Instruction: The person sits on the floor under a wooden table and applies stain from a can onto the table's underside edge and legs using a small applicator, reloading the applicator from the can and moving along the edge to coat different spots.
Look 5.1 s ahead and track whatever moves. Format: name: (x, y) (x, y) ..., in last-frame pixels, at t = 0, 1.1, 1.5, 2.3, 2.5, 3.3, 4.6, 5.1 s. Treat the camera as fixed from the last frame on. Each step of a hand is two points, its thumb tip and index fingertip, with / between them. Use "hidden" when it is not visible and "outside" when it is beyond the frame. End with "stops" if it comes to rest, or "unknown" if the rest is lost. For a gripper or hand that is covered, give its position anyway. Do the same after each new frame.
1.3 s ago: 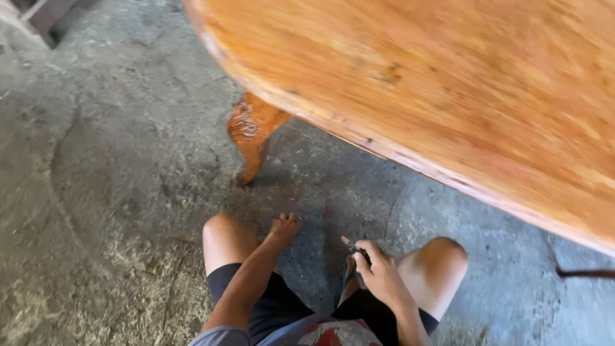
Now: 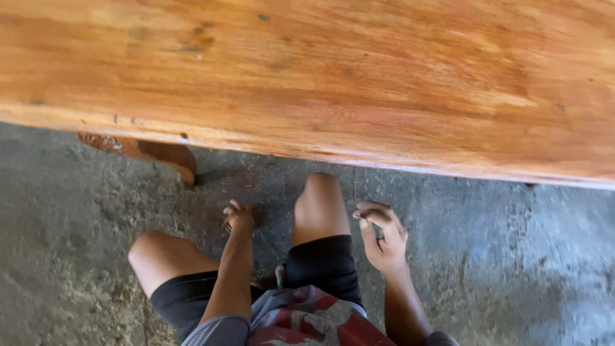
small yellow can of wood stain: hidden hidden hidden (252, 220) (254, 222) (293, 223) (265, 218) (243, 220)
small knife-like applicator with dark handle: (359, 214) (356, 153) (330, 177) (297, 207) (298, 201) (299, 200) (287, 194) (304, 190)
left hand: (251, 228)/(247, 200) (249, 227)/(236, 194) (253, 228)/(235, 194) (262, 231)/(247, 200) (261, 226)/(242, 201) (300, 226)/(296, 204) (233, 202)/(262, 197) (215, 206)/(239, 196)
right hand: (362, 219)/(366, 216) (356, 154)/(362, 147) (310, 200)/(304, 196) (291, 207)/(292, 206) (293, 200)/(291, 197) (294, 201)/(289, 202) (279, 206)/(282, 203) (298, 198)/(306, 187)

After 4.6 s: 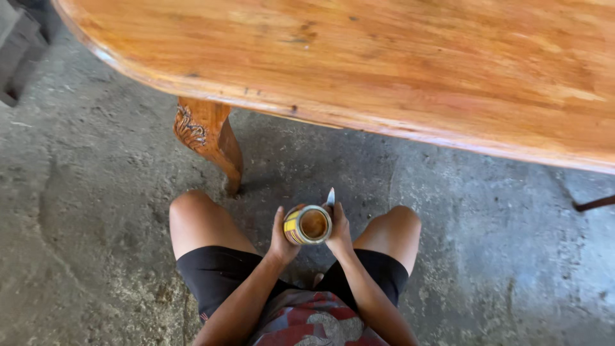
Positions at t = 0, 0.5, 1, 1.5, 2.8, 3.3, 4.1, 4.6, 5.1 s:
small yellow can of wood stain: (308, 224) (288, 224) (286, 219) (292, 216) (295, 217) stops
small knife-like applicator with dark handle: (331, 201) (357, 191) (375, 151) (377, 135) (376, 143) (376, 141) (370, 142) (364, 141) (374, 139)
left hand: (279, 206)/(305, 204) (263, 209)/(285, 201) (265, 208)/(286, 201) (268, 207)/(286, 199) (269, 205)/(287, 199) (270, 204)/(288, 200) stops
right hand: (323, 213)/(325, 210) (351, 199)/(359, 187) (373, 165)/(380, 149) (377, 135)/(378, 131) (377, 149)/(382, 140) (377, 146)/(382, 140) (361, 148)/(372, 137) (360, 146)/(368, 136) (371, 152)/(376, 141)

